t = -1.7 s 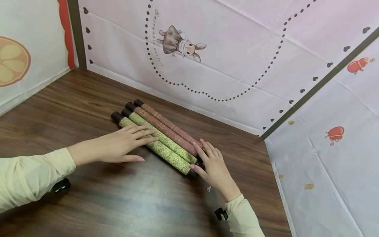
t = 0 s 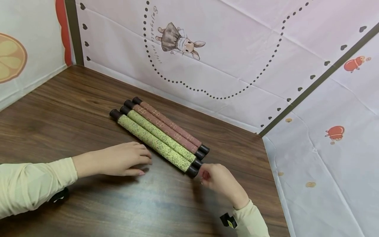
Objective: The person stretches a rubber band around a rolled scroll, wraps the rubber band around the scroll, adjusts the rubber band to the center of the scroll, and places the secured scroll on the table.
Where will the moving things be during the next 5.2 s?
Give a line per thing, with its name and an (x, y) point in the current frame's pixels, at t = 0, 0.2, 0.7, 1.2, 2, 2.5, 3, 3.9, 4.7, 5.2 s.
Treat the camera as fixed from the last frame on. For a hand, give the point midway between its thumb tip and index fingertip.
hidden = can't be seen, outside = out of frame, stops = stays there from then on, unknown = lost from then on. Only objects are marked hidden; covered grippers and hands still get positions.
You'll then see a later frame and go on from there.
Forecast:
white rubber band: (201, 182) (189, 181) (164, 174) (161, 173) (162, 176) (165, 176) (162, 176) (159, 175) stops
left hand: (142, 168) (143, 172) (150, 177) (151, 172) (148, 178) (145, 173) (152, 176) (150, 173) (145, 172) (141, 167)
right hand: (194, 177) (181, 177) (159, 175) (156, 175) (157, 178) (160, 175) (156, 175) (154, 176) (158, 178) (157, 183)

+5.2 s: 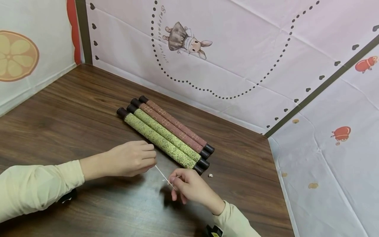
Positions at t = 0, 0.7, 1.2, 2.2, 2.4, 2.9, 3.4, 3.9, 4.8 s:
white rubber band: (164, 176) (161, 183) (162, 189) (169, 184) (168, 186) (166, 183) (155, 190) (164, 182) (161, 195)
left hand: (147, 165) (155, 178) (149, 180) (151, 201) (154, 209) (146, 196) (158, 175) (145, 184) (146, 174)
right hand: (162, 181) (159, 185) (159, 190) (166, 177) (160, 169) (159, 187) (139, 219) (159, 193) (152, 199)

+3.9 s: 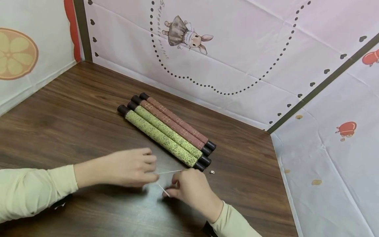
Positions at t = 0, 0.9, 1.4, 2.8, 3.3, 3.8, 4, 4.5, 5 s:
green patterned scroll: (165, 136) (165, 136) (165, 136) (151, 140) (142, 143) (140, 155) (139, 158) (135, 156) (136, 156)
white rubber band: (165, 179) (163, 193) (167, 193) (186, 179) (202, 160) (194, 172) (191, 175) (183, 183) (182, 184)
left hand: (147, 181) (147, 172) (149, 164) (148, 141) (142, 146) (141, 152) (138, 153) (133, 150) (134, 151)
right hand: (161, 190) (154, 197) (159, 195) (177, 179) (189, 156) (183, 158) (186, 158) (188, 164) (177, 180)

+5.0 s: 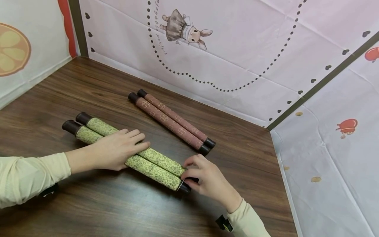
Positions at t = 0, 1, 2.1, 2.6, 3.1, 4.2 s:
green patterned scroll: (134, 155) (133, 161) (129, 154) (124, 147) (123, 147) (128, 150)
white rubber band: (181, 183) (179, 189) (178, 178) (188, 165) (191, 160) (191, 171)
left hand: (131, 150) (131, 155) (130, 150) (129, 144) (128, 142) (128, 146)
right hand: (176, 179) (177, 184) (163, 174) (173, 161) (180, 152) (193, 154)

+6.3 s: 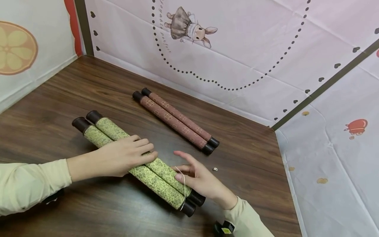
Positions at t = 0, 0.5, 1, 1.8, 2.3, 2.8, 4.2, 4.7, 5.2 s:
green patterned scroll: (141, 164) (138, 161) (128, 147) (128, 146) (132, 139) (122, 140) (157, 161) (161, 161) (165, 165)
white rubber band: (184, 188) (182, 189) (188, 168) (190, 157) (193, 149) (180, 153) (199, 172) (196, 171) (191, 174)
left hand: (139, 155) (138, 153) (132, 143) (134, 139) (134, 138) (127, 141) (122, 147) (123, 148) (128, 151)
right hand: (169, 162) (167, 175) (186, 159) (182, 161) (171, 171) (172, 176) (189, 170) (182, 168) (174, 168)

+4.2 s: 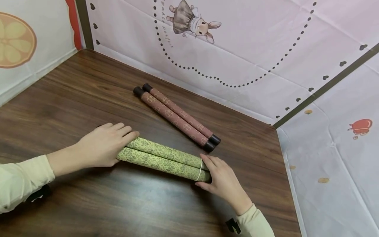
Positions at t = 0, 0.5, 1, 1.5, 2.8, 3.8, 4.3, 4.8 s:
green patterned scroll: (158, 158) (162, 159) (167, 162) (167, 165) (164, 165) (151, 151) stops
white rubber band: (200, 170) (197, 169) (192, 172) (186, 173) (175, 168) (159, 152) stops
left hand: (123, 144) (124, 145) (128, 148) (132, 152) (129, 152) (121, 143) stops
right hand: (190, 168) (183, 166) (175, 166) (169, 167) (164, 165) (185, 161) stops

